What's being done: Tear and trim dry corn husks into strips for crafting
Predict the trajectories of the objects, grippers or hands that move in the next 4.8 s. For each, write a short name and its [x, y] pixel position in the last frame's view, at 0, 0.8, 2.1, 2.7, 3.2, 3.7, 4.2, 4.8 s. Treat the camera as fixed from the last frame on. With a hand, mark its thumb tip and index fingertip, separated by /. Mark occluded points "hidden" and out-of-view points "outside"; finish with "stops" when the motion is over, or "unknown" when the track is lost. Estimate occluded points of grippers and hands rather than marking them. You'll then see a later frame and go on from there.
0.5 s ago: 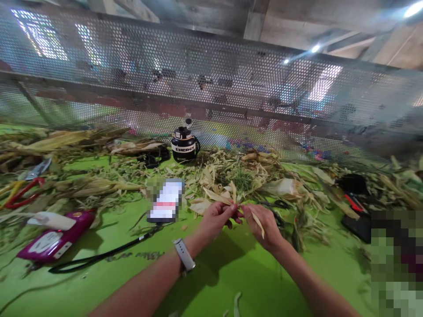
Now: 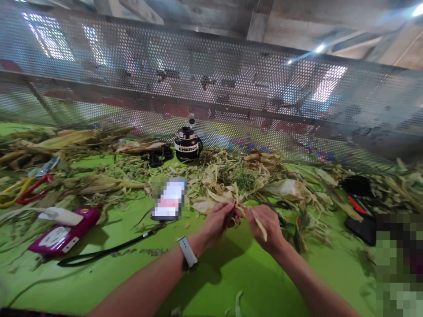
dry corn husk strip: [239, 208] [229, 201] [223, 202] [234, 207] [236, 202] [238, 201] [234, 203] [239, 203]
left hand: [239, 203]/[238, 209] [230, 195]/[231, 196] [230, 199]/[230, 196] [231, 211]/[234, 216] [240, 207]/[240, 209] [241, 210]/[239, 204] [230, 206]/[233, 204] [241, 209]/[238, 200]
right hand: [245, 213]/[247, 224] [249, 202]/[242, 213] [236, 218]/[232, 218] [241, 210]/[237, 209] [242, 208]/[240, 212] [245, 204]/[246, 199] [240, 211]/[237, 212] [243, 206]/[242, 208]

